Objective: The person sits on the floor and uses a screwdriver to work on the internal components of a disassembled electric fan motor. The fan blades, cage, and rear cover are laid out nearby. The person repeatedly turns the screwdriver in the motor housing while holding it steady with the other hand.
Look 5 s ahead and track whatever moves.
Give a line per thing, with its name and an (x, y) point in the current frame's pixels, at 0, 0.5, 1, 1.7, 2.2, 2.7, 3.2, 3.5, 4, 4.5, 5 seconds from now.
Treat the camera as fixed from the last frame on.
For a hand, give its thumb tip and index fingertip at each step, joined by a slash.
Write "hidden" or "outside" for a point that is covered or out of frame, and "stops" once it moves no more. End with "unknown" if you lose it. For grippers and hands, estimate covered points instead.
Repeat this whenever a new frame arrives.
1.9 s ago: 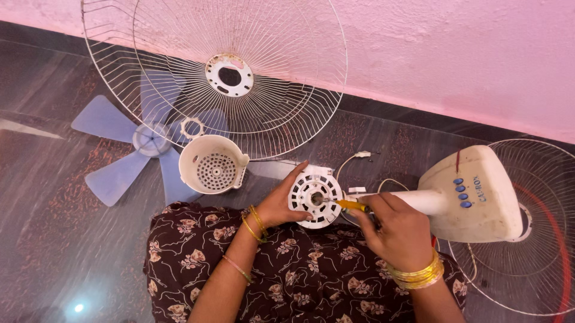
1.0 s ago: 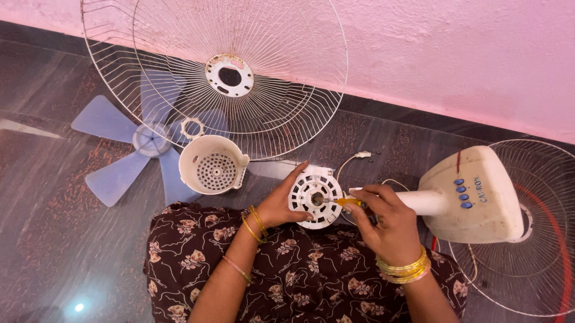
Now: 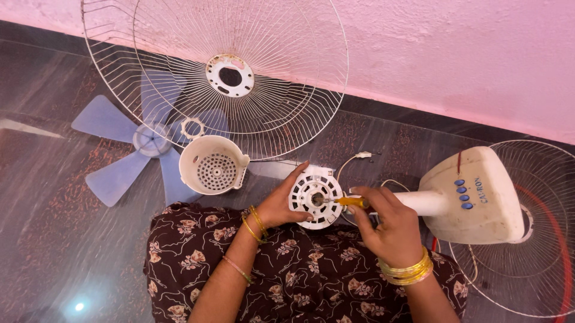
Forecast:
right hand: (352, 207)/(356, 191) (348, 206)/(350, 196) (348, 211)/(347, 200) (351, 211)/(357, 197) (350, 211)/(353, 195) (362, 216)/(355, 198) (345, 213)/(359, 207) (347, 208)/(356, 200) (347, 210)/(348, 199) (348, 210)/(358, 200) (346, 204)/(353, 185)

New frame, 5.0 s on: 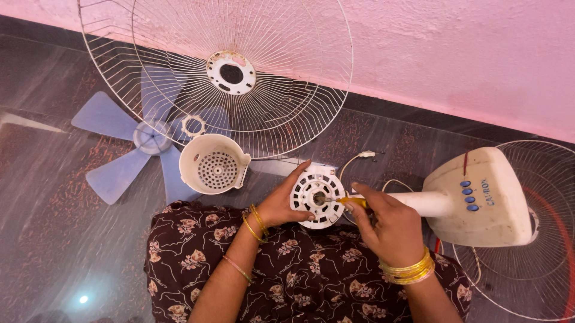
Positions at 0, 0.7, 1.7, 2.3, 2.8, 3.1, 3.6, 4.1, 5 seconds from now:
right hand: (349, 204)/(356, 185) (358, 218)/(356, 198) (349, 203)/(350, 190) (353, 206)/(360, 192) (350, 199)/(354, 183) (355, 210)/(352, 196) (354, 208)/(355, 194) (349, 204)/(355, 187) (350, 207)/(364, 204)

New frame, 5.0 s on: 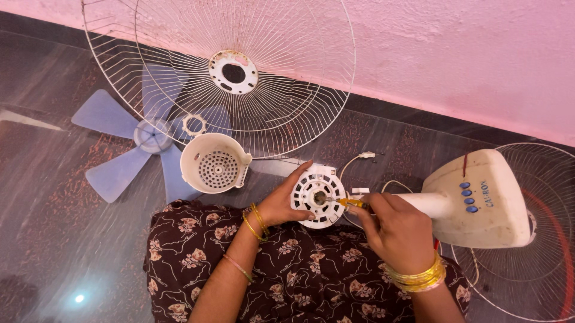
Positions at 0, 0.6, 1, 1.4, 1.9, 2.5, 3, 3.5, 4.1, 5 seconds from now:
right hand: (353, 207)/(367, 204) (353, 201)/(363, 194) (350, 216)/(352, 200) (352, 210)/(359, 196) (349, 201)/(372, 207) (357, 216)/(352, 198) (348, 205)/(365, 202) (348, 199)/(354, 186) (348, 202)/(364, 201) (352, 214)/(355, 194)

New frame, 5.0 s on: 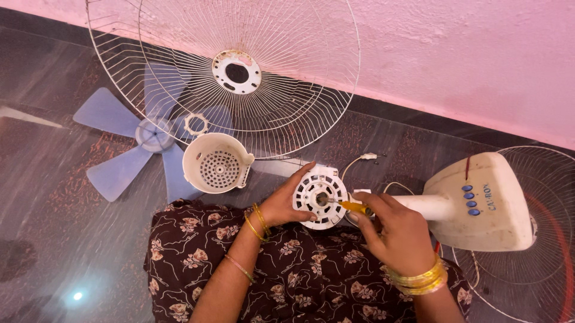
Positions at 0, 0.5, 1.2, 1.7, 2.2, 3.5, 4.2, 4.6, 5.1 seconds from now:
right hand: (354, 216)/(357, 196) (353, 210)/(365, 201) (351, 203)/(357, 192) (357, 209)/(364, 195) (347, 199)/(367, 205) (348, 205)/(373, 213) (366, 217)/(358, 197) (351, 205)/(369, 205) (350, 205)/(355, 198)

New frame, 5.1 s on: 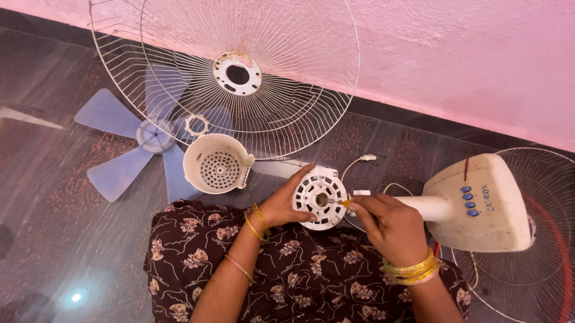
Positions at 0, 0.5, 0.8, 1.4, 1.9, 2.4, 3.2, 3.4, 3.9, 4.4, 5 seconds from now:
right hand: (350, 206)/(355, 199) (360, 209)/(362, 196) (351, 200)/(371, 204) (365, 212)/(363, 189) (369, 211)/(367, 194) (358, 204)/(365, 197) (352, 196)/(374, 207) (352, 197)/(371, 205) (360, 215)/(356, 198) (345, 206)/(363, 207) (352, 214)/(357, 207)

